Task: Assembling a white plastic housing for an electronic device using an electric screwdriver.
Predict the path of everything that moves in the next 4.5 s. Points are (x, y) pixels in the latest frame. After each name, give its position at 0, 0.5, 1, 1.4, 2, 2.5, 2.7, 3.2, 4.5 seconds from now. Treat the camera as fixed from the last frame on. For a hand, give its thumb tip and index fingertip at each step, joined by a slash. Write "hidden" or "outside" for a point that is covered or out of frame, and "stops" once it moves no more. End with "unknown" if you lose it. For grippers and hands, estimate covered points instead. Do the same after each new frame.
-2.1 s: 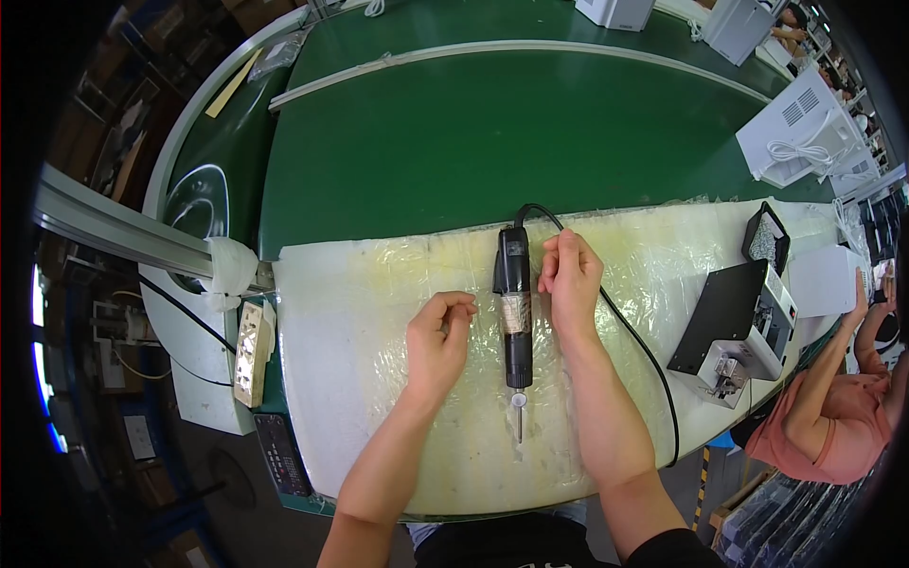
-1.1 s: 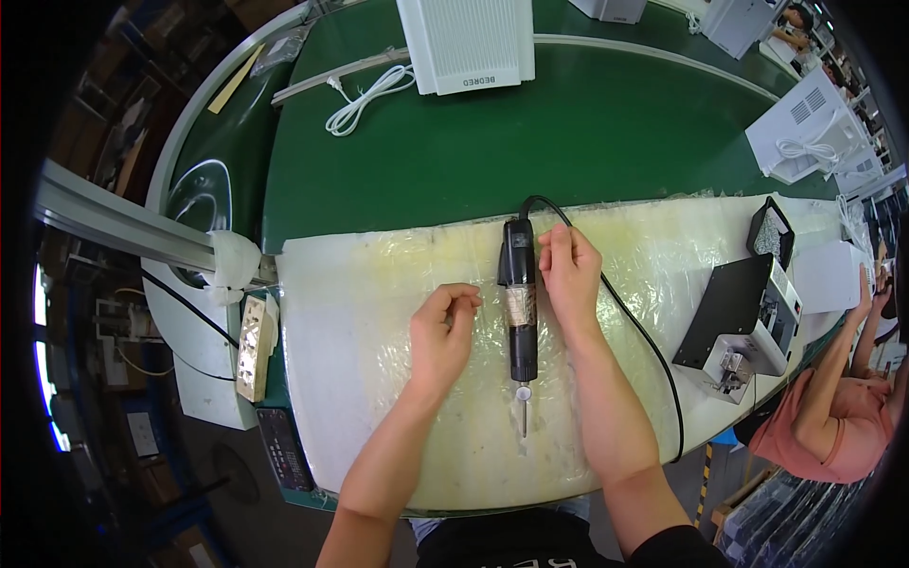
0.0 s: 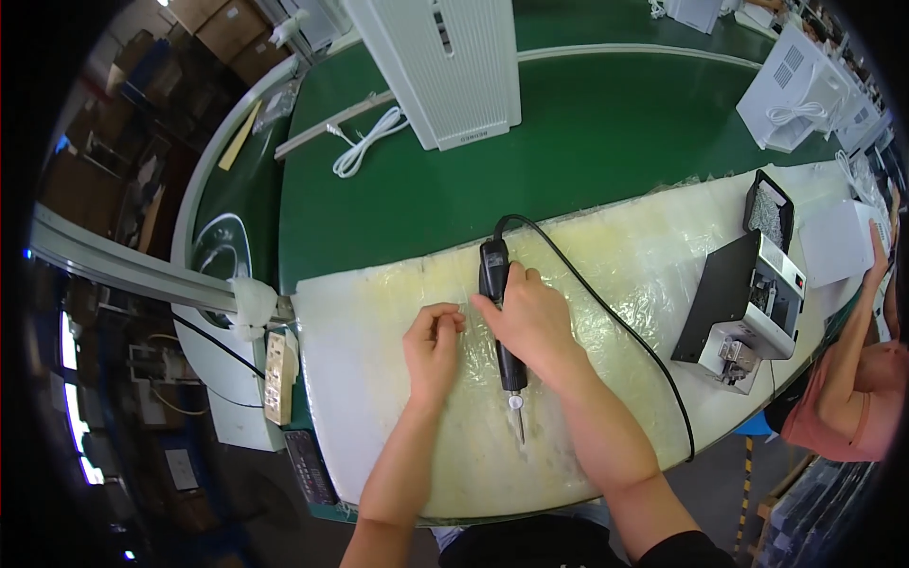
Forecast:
black electric screwdriver: (503, 319) (527, 277) (582, 250) (585, 249) (782, 325) (846, 450) (840, 408) (816, 430) outside
white plastic device housing with cord: (447, 64) (447, 64) (465, 37) (464, 54) (377, 323) (430, 427) (433, 456) (441, 458) (440, 459)
left hand: (448, 316)/(456, 310) (375, 129)/(376, 109) outside outside (234, 376)/(243, 342) (249, 396)/(281, 405) (314, 408)/(330, 389) (546, 418)/(522, 332) (549, 418)/(513, 356)
right hand: (479, 299)/(517, 281) (526, 238)/(507, 247) (610, 207)/(573, 204) (617, 209)/(582, 199) (820, 314)/(804, 237) unknown

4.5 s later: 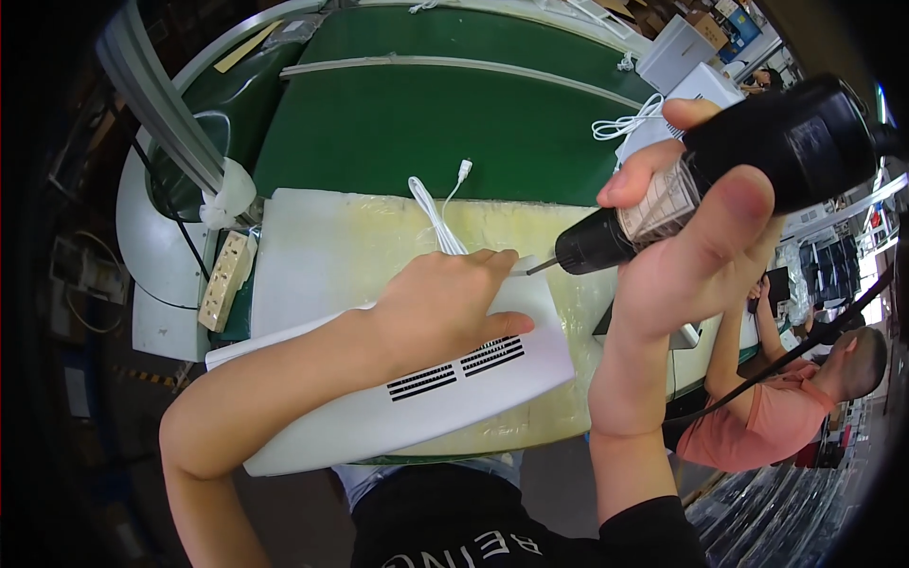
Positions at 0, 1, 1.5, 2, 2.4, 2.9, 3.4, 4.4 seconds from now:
black electric screwdriver: (675, 199) (710, 353) (679, 395) (272, 332) (268, 296) (755, 372) (723, 354) hidden
white plastic device housing with cord: (398, 369) (409, 359) (382, 366) (379, 390) (382, 389) (389, 366) (380, 352) (491, 336)
left hand: (519, 323)/(493, 273) (421, 346)/(415, 271) (396, 356)/(388, 296) (407, 365)/(385, 324) (406, 361)/(386, 320) (321, 361)/(310, 315) (195, 343)/(214, 339) (642, 325)/(628, 231)
right hand: (785, 195)/(699, 101) (737, 345)/(749, 337) unknown

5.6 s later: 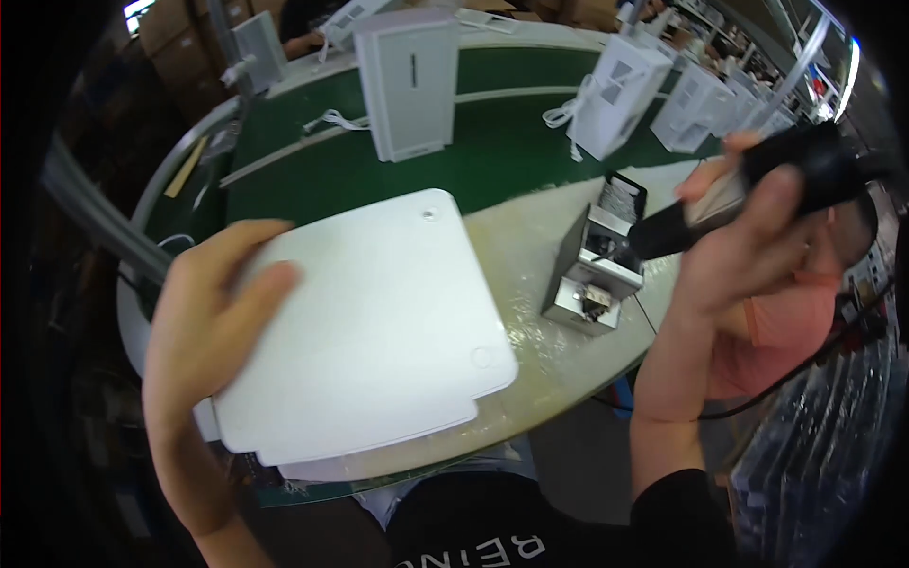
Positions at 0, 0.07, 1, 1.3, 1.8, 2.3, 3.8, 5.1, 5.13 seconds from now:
black electric screwdriver: (724, 199) (694, 226) hidden hidden hidden hidden (703, 263) (299, 178) (298, 180)
white plastic device housing with cord: (362, 334) (359, 325) (353, 332) (356, 329) (356, 329) (356, 332) (391, 329) (385, 347) (386, 347)
left hand: (284, 263)/(277, 233) (246, 257)/(245, 231) (249, 301)/(262, 245) (257, 295)/(266, 244) (264, 295)/(274, 246) (259, 297)/(267, 245) (396, 293)/(373, 251) (383, 325)/(356, 288) (383, 325)/(356, 288)
right hand: (789, 156)/(749, 125) (736, 197)/(733, 175) unknown

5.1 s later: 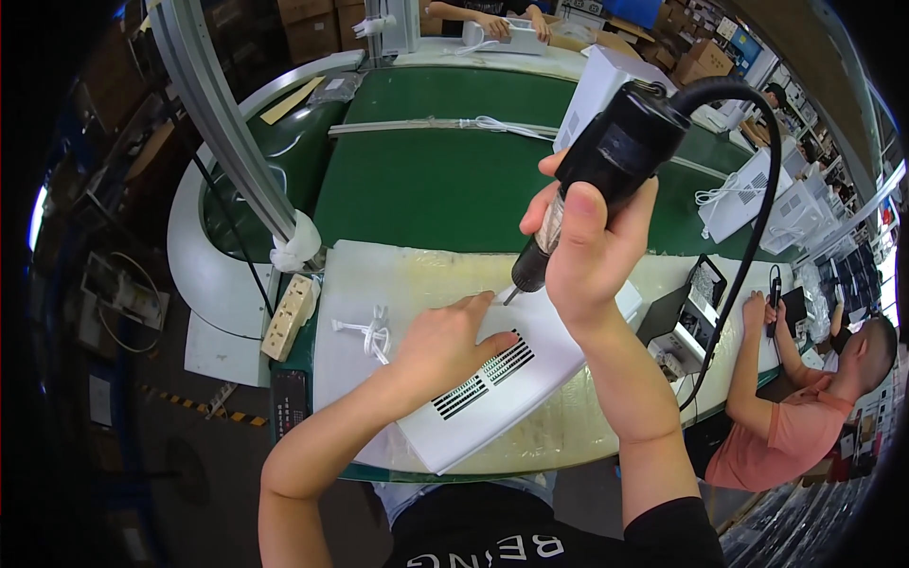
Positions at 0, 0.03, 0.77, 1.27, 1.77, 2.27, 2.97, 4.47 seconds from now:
black electric screwdriver: (568, 206) (565, 207) (744, 361) (707, 378) (694, 394) (742, 367) (700, 421) (373, 331)
white plastic device housing with cord: (504, 362) (505, 363) (500, 347) (508, 361) (506, 364) (507, 353) (501, 363) (484, 390)
left hand: (513, 342)/(488, 296) (513, 342)/(488, 297) (371, 404)/(357, 369) (402, 403)/(385, 367) (413, 400)/(396, 366) (384, 400)/(375, 363) (409, 402)/(389, 366) (421, 400)/(401, 366)
right hand: (586, 194)/(592, 153) (582, 193)/(590, 153) (762, 348)/(783, 345) (772, 364)/(771, 314) (807, 439)/(827, 305) (763, 357)/(779, 357) (793, 465)/(830, 315) (346, 391)/(421, 159)

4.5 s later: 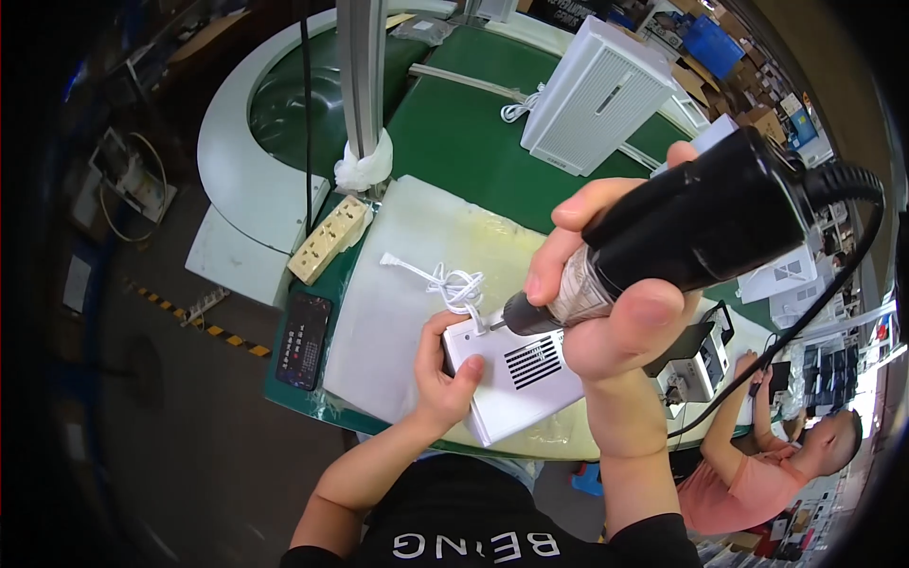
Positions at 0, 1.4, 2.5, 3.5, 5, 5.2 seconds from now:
black electric screwdriver: (618, 267) (751, 376) (566, 292) (741, 390) (711, 333) (706, 326)
white plastic device housing with cord: (547, 362) (567, 340) (541, 369) (528, 215) (606, 117) (606, 117)
left hand: (479, 358)/(463, 318) (476, 356)/(458, 314) (488, 361)/(472, 319) (422, 181)/(436, 178) (578, 52)/(568, 41) (674, 104)/(668, 83)
right hand: (700, 313)/(668, 135) (837, 416)/(848, 305) (661, 370)/(673, 140) (772, 400)/(780, 357) (743, 333)/(738, 306) (746, 326)/(741, 300)

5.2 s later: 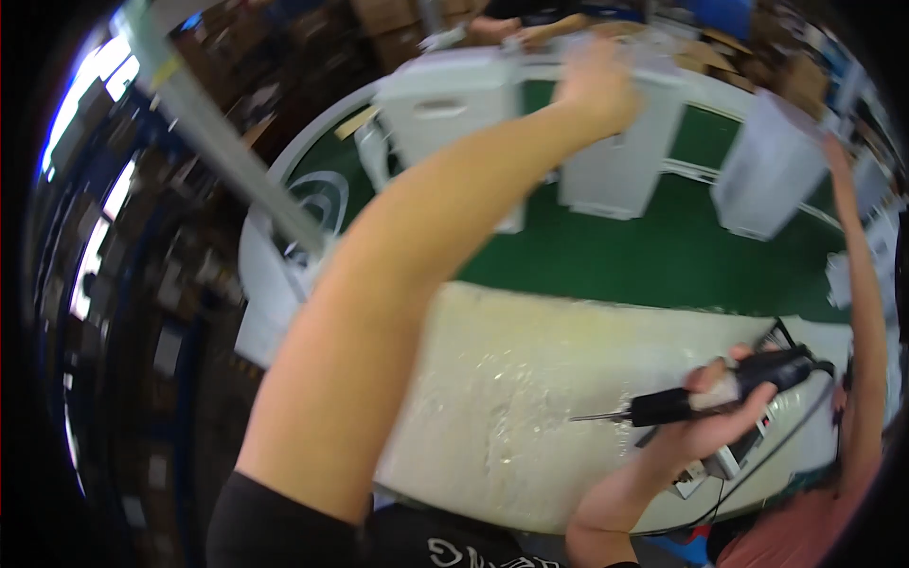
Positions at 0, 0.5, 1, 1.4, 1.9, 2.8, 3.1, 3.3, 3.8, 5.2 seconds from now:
black electric screwdriver: (714, 392) (773, 387) (758, 422) (765, 431) (771, 537) (725, 514) (716, 541) (656, 493) (586, 432) (743, 490)
white plastic device housing with cord: (621, 139) (644, 134) (678, 153) (664, 198) (507, 352) (447, 435) (452, 435) (464, 435) (466, 442) (449, 433)
left hand: (636, 97)/(622, 74) (546, 107)/(534, 82) (701, 135)/(714, 99) (743, 155)/(703, 156) (380, 304)/(390, 283) (518, 442)/(535, 376) (529, 451)/(542, 385) (536, 453)/(549, 389) (540, 454)/(548, 391) (397, 434)/(412, 381)
right hand: (774, 387)/(772, 344) (794, 396)/(783, 353) (810, 423)/(813, 374) (809, 441)/(820, 390) (789, 561)/(836, 492) (741, 525)/(788, 493) unknown

